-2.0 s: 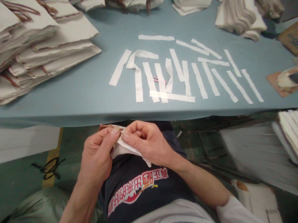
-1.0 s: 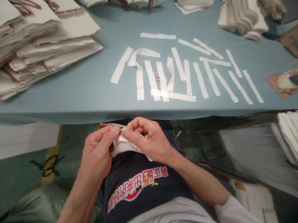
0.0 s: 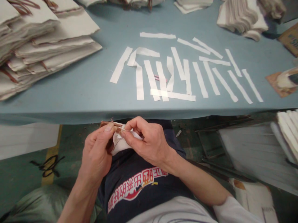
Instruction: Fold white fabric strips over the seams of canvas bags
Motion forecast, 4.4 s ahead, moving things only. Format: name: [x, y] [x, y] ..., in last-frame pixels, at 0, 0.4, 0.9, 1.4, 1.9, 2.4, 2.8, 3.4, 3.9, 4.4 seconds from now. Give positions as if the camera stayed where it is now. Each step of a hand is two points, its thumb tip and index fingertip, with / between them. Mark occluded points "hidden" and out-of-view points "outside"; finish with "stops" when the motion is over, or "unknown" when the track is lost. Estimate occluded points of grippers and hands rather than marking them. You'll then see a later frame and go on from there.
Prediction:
white canvas bag with brown lining: [119, 142] [122, 141] [122, 139] [124, 140] [123, 142] [123, 143] [123, 138] [122, 138] [130, 138] [128, 144]
white fabric strip: [128, 134] [129, 133] [127, 138] [137, 147] [140, 151] [146, 165] [141, 169] [142, 172] [146, 172] [150, 170]
left hand: [120, 127]/[122, 135] [123, 134]/[121, 136] [120, 135]/[118, 137] [122, 136]/[122, 140] [123, 136]/[123, 140] [125, 131]/[132, 136] [122, 132]/[124, 141] [130, 131]/[122, 149] [130, 132]/[132, 143] [127, 125]/[129, 129]
right hand: [120, 131]/[125, 135] [120, 131]/[126, 134] [125, 133]/[128, 135] [118, 136]/[132, 136] [120, 135]/[134, 136] [124, 144]/[113, 116] [134, 135]/[149, 131] [131, 139]/[154, 133] [137, 142]/[152, 135] [138, 129]/[149, 129]

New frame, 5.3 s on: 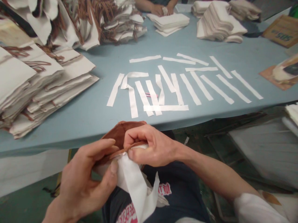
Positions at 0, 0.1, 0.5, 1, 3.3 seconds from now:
white canvas bag with brown lining: [121, 166] [119, 167] [118, 169] [113, 169] [108, 177]
white fabric strip: [139, 189] [140, 188] [133, 199] [127, 214] [93, 207]
left hand: [114, 158]/[117, 147] [112, 161]/[115, 151] [115, 160]/[110, 170] [103, 186]/[103, 177] [72, 167]/[72, 192]
right hand: [131, 158]/[132, 156] [133, 160]/[134, 158] [130, 168]/[134, 166] [126, 170]/[126, 172] [120, 159]/[124, 157]

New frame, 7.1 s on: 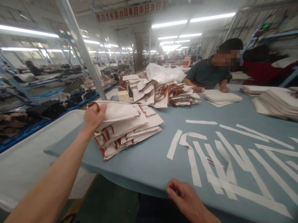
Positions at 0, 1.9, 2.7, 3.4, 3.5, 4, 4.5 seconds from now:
white canvas bag with brown lining: [115, 111] outside outside outside outside outside outside
left hand: [106, 107]/[104, 110] [160, 187]/[162, 186] outside outside outside outside outside
right hand: [166, 189]/[169, 197] outside/[231, 218] outside outside outside outside outside

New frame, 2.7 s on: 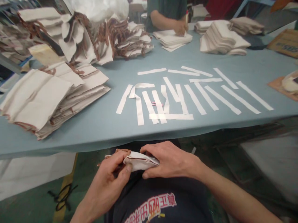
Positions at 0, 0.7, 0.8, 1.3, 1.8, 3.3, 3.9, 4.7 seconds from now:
white canvas bag with brown lining: [140, 162] [144, 169] [145, 169] [141, 163] [133, 160] [130, 185] [130, 186] [119, 174]
left hand: [131, 163]/[135, 168] [130, 156]/[132, 168] [130, 155]/[132, 167] [130, 152]/[133, 160] [130, 160]/[133, 164] [111, 177]/[113, 193] [110, 177]/[106, 195] [110, 170]/[111, 184]
right hand: [143, 178]/[141, 157] [127, 169]/[137, 158] [127, 164]/[137, 157] [127, 155]/[139, 155] [130, 157]/[138, 160] [115, 166]/[124, 175] [113, 172]/[119, 175] [114, 179]/[122, 176]

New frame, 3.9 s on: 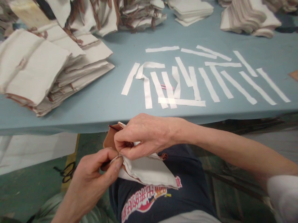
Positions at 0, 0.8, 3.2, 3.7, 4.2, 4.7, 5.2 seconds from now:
white canvas bag with brown lining: [142, 165] [128, 154] [135, 139] [141, 135] [158, 143] [152, 143] [159, 145]
white fabric strip: [130, 79] [130, 79] [122, 107] [147, 128] [166, 126] [160, 147] [151, 142]
left hand: [120, 156]/[116, 173] [118, 149]/[120, 163] [122, 120]/[129, 121] [146, 116]/[146, 125] [156, 135]/[156, 138] [140, 132]/[140, 132] [146, 132]/[145, 131]
right hand: [124, 151]/[130, 154] [123, 158]/[131, 156] [127, 112]/[129, 116] [152, 146]/[155, 143] [187, 108]/[150, 132] [176, 154]/[176, 156] [171, 130]/[167, 123]

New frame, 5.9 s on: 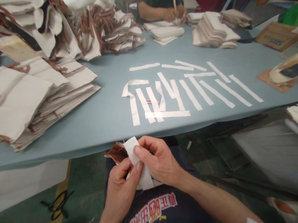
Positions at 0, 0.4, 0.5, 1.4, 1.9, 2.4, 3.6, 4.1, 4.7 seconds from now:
white canvas bag with brown lining: [130, 164] [133, 174] [133, 175] [139, 175] [142, 165] [150, 173] [149, 190] [151, 184] [142, 180]
white fabric strip: [139, 162] [138, 164] [136, 164] [141, 162] [147, 140] [144, 142] [140, 174] [149, 169] [147, 151]
left hand: [142, 162]/[146, 165] [115, 159]/[130, 168] [113, 155]/[130, 166] [133, 159]/[130, 169] [138, 157]/[142, 157] [149, 165]/[149, 173] [145, 171]/[147, 174] [151, 166]/[150, 173] [119, 171]/[135, 159]
right hand: [131, 149]/[137, 157] [124, 159]/[139, 162] [126, 166]/[140, 166] [129, 162]/[142, 161] [138, 134]/[146, 142] [137, 98]/[142, 111] [179, 149]/[183, 146] [148, 167]/[145, 166] [144, 151]/[147, 154]

